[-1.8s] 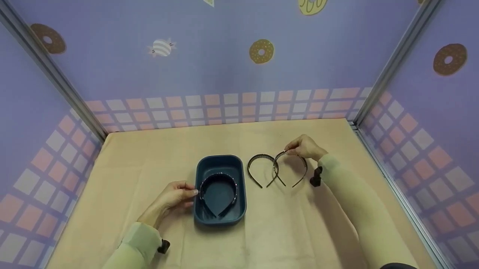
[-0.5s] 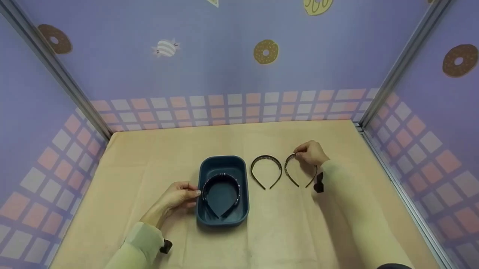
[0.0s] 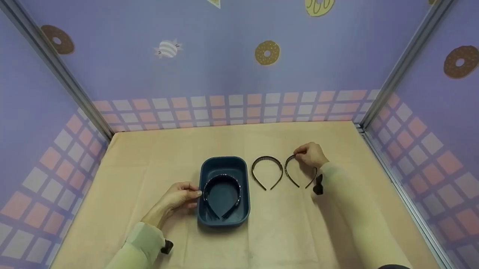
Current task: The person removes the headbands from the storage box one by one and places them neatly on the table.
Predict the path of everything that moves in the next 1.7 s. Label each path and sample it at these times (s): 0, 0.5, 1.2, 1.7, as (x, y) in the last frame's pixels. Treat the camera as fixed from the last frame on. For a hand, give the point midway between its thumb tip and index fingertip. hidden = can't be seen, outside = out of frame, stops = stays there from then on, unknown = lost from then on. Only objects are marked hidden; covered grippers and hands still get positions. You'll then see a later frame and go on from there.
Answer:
right hand: (292, 152) (293, 152) (291, 147) (280, 144)

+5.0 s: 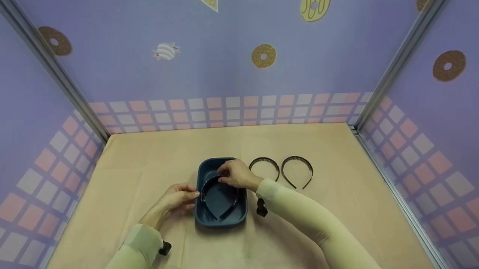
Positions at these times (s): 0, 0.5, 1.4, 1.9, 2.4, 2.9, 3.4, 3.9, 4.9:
black toothed headband: (219, 196) (219, 196) (220, 193) (224, 191) (236, 184) (251, 179) (268, 176) (285, 174) (313, 174)
right hand: (216, 173) (216, 174) (216, 172) (221, 170) (233, 163) (248, 157) (264, 155) (280, 153) (308, 154)

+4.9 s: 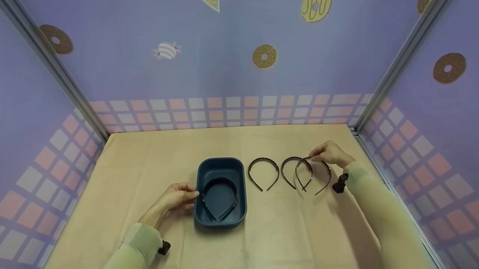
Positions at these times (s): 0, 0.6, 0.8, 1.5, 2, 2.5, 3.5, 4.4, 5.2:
black toothed headband: (313, 175) (324, 176) (327, 177) stops
right hand: (307, 155) (317, 157) (320, 158) (325, 156) (323, 157) (324, 156) (311, 142) (281, 149) (249, 159)

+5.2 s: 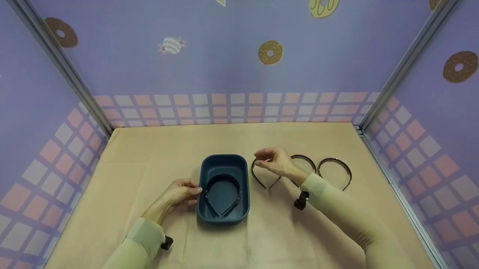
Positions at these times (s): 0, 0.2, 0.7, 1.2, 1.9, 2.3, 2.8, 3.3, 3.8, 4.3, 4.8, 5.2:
thin black headband: (222, 194) (222, 194) (222, 194) (222, 194) (222, 194) (223, 194) (223, 194) (222, 193) (222, 189) (229, 185) (243, 186) (256, 189)
right hand: (252, 156) (245, 156) (231, 159) (221, 166) (216, 171) (216, 172) (216, 172) (217, 171) (219, 165) (225, 161) (237, 163) (249, 165)

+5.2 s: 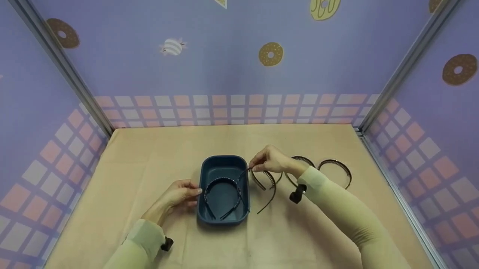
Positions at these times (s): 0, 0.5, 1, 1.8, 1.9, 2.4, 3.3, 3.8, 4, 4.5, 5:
thin black headband: (256, 191) (270, 198) (270, 209) stops
right hand: (249, 166) (261, 175) (261, 186) (262, 189) (262, 190) (260, 187) (245, 169) (229, 167) (224, 168) (216, 171) (214, 173)

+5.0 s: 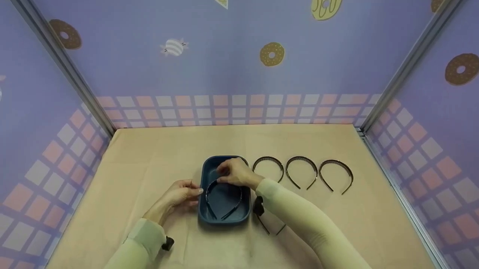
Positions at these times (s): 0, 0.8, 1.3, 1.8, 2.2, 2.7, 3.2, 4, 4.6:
black headband with rhinestones: (224, 198) (224, 198) (223, 198) (222, 196) (224, 194) (228, 187) (241, 184) (263, 187) (279, 192)
right hand: (215, 173) (217, 176) (216, 176) (215, 175) (215, 172) (221, 164) (234, 162) (253, 164) (267, 169)

